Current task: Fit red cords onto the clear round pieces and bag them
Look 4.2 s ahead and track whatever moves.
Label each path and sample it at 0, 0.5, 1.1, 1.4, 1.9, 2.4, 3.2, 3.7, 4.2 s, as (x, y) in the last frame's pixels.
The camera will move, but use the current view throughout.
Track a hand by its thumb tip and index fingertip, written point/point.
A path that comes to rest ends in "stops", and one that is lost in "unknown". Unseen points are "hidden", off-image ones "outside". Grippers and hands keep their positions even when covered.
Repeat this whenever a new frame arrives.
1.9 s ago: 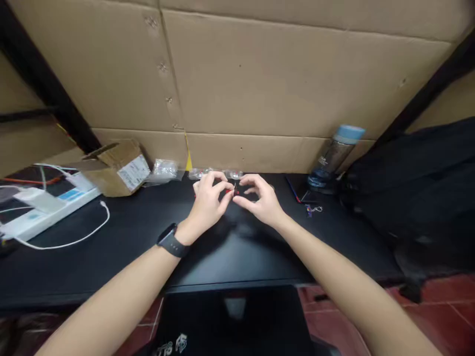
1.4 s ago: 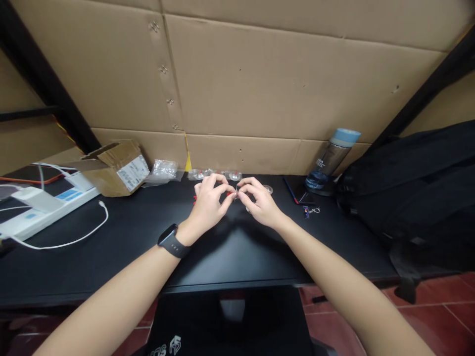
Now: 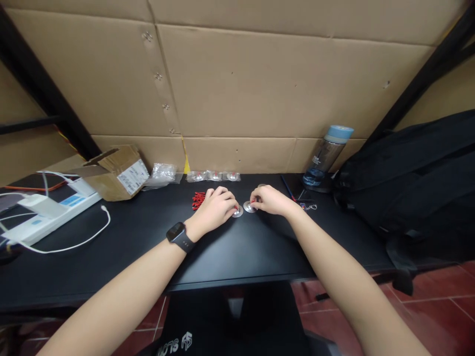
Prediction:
clear round piece: (237, 211) (236, 205) (228, 187) (231, 191) (233, 197) (232, 199) (227, 208) (227, 208) (231, 191)
clear round piece: (249, 207) (243, 193) (239, 188) (233, 190) (236, 198) (233, 211) (242, 231) (242, 224) (245, 192)
red cord: (235, 209) (233, 201) (226, 189) hidden hidden hidden hidden hidden (227, 192)
left hand: (237, 209)/(238, 210) (233, 201)/(234, 202) (225, 187)/(225, 189) (232, 191)/(232, 195) (230, 194)/(230, 195) (230, 195)/(230, 196) (227, 204)/(225, 206) (223, 204)/(223, 207) (226, 191)/(227, 192)
right hand: (255, 205)/(252, 206) (250, 193)/(249, 196) (245, 189)/(245, 189) (238, 191)/(238, 192) (236, 196)/(231, 188) (234, 202)/(234, 190) (245, 231)/(244, 229) (248, 221)/(245, 223) (252, 191)/(252, 193)

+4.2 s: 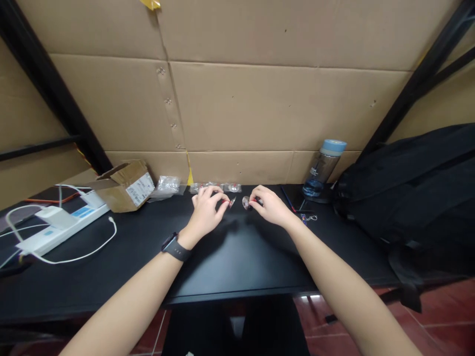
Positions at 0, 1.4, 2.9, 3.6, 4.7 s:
clear round piece: (232, 202) (242, 199) (247, 196) (256, 192) (252, 219)
clear round piece: (246, 203) (245, 199) (248, 196) (258, 192) (254, 218)
small clear plastic bag: hidden hidden (154, 183) (240, 206) (238, 214)
red cord: (229, 203) (238, 203) (243, 199) (252, 195) hidden
left hand: (228, 202)/(229, 204) (176, 184)/(177, 180) (159, 181)/(161, 182) (242, 227)/(247, 217) (241, 243)/(251, 230)
right hand: (252, 202)/(253, 204) (241, 208)/(238, 194) (246, 203)/(243, 191) (255, 199)/(254, 186) (254, 228)/(254, 220)

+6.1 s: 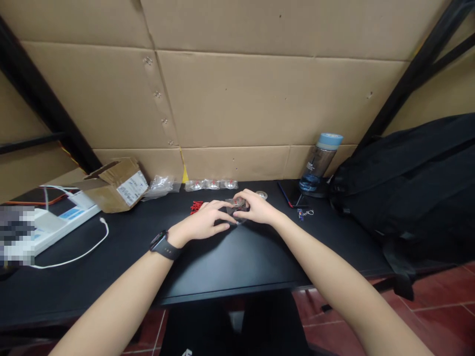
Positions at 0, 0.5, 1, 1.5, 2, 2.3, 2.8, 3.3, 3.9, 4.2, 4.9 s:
clear round piece: hidden hidden hidden hidden hidden hidden hidden (262, 196) (261, 194) (256, 193) (245, 190)
small clear plastic bag: (235, 209) (237, 206) (235, 199) (234, 205) (232, 206) (234, 207) (239, 194) (243, 182) stops
left hand: (228, 225)/(237, 224) (227, 209)/(227, 211) (225, 201)/(224, 204) (225, 205)/(229, 205) (228, 211)/(230, 207) (227, 208)/(225, 212) (226, 208)/(224, 211) (208, 198)/(209, 201) (194, 202)/(199, 201) (198, 203)/(202, 203) (212, 198)/(211, 200)
right hand: (237, 213)/(235, 201) (243, 210)/(244, 209) (245, 202)/(244, 204) (245, 206)/(238, 205) (240, 209)/(235, 207) (242, 203)/(239, 202) (246, 194)/(245, 190) (251, 183)/(251, 180) (260, 199)/(256, 192) unknown

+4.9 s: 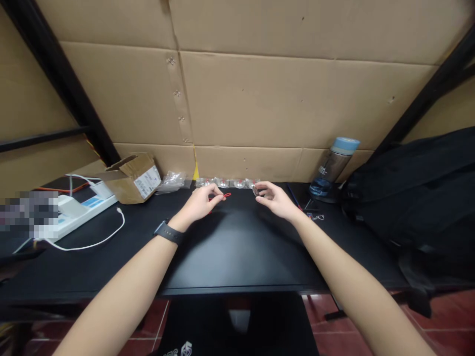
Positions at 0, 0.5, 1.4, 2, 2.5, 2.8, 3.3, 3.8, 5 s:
clear round piece: (255, 191) (242, 199) (243, 199) (240, 199) (243, 201) (243, 207) (255, 214) stops
clear round piece: hidden hidden hidden hidden hidden hidden hidden (269, 198) (250, 195)
red cord: (226, 196) (237, 201) (239, 201) (237, 200) (239, 201) (241, 208) (258, 211) (259, 210) hidden
red cord: hidden hidden hidden hidden hidden hidden hidden (208, 210) (236, 202)
left hand: (222, 197)/(221, 198) (238, 201)/(239, 202) (238, 202)/(240, 201) (237, 200)/(238, 201) (239, 200)/(239, 200) (233, 195)/(237, 194) (232, 204)/(236, 205) (207, 215)/(210, 210) (236, 203)/(236, 202)
right hand: (257, 199)/(255, 188) (244, 210)/(243, 190) (243, 210)/(244, 190) (240, 211)/(245, 191) (245, 201)/(243, 206) (247, 207)/(249, 211) (258, 205)/(260, 209) (269, 202)/(266, 196) (252, 203)/(252, 186)

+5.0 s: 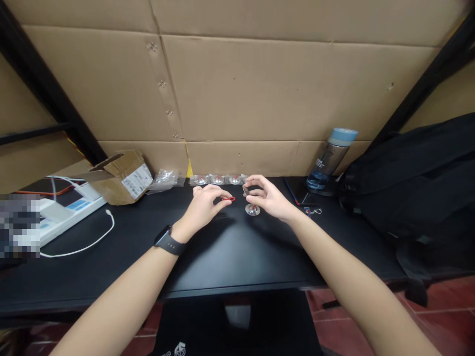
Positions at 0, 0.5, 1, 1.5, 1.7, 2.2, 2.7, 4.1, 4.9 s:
clear round piece: (252, 210) hidden hidden hidden hidden hidden (252, 210) (239, 196) (245, 194)
clear round piece: (246, 191) (234, 195) (234, 196) (233, 196) (234, 198) (235, 199) (239, 212) (237, 196) (243, 194)
red cord: (231, 199) (231, 198) (232, 198) (234, 200) (234, 202) (236, 200) (236, 213) (229, 196) (237, 196)
left hand: (231, 200)/(231, 198) (231, 197)/(231, 198) (230, 197)/(230, 197) (230, 198)/(232, 198) (230, 198)/(231, 198) (230, 195)/(231, 195) (241, 217)/(240, 217) (234, 198)/(234, 199) (184, 180)/(184, 176)
right hand: (248, 199)/(248, 182) (236, 206)/(240, 188) (234, 207)/(238, 189) (233, 207)/(237, 189) (236, 202)/(239, 189) (239, 202)/(239, 206) (243, 211)/(243, 216) (243, 195)/(244, 196) (241, 202)/(239, 185)

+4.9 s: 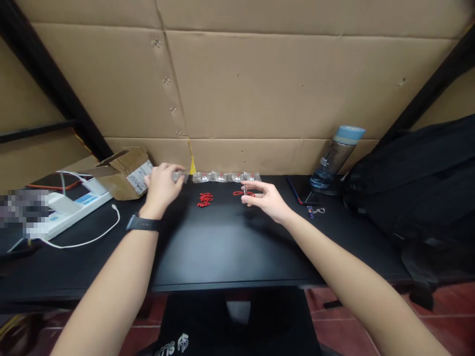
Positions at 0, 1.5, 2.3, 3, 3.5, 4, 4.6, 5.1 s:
clear round piece: (246, 192) (264, 185) (263, 212) (254, 214) (245, 207) hidden hidden hidden
clear round piece: (245, 192) (262, 185) (262, 213) (253, 215) (244, 208) hidden hidden hidden
small clear plastic bag: (178, 176) (251, 204) (244, 204) (242, 205) (240, 207) (241, 204) (240, 200) (238, 199)
red cord: (251, 195) (270, 186) (265, 207) (255, 208) hidden hidden hidden hidden
red cord: (238, 194) (259, 191) hidden hidden hidden hidden hidden hidden
left hand: (186, 177)/(187, 174) (239, 220)/(245, 214) (244, 236)/(255, 224) (244, 236)/(257, 224) (240, 233)/(253, 224) (231, 214)/(242, 219) (232, 204)/(231, 206) (229, 200)/(226, 207)
right hand: (243, 200)/(241, 183) (260, 193)/(261, 177) (265, 220)/(262, 213) (259, 218)/(254, 212) (247, 210)/(249, 201) (244, 207)/(244, 197) (249, 204)/(250, 204) (247, 197)/(248, 201)

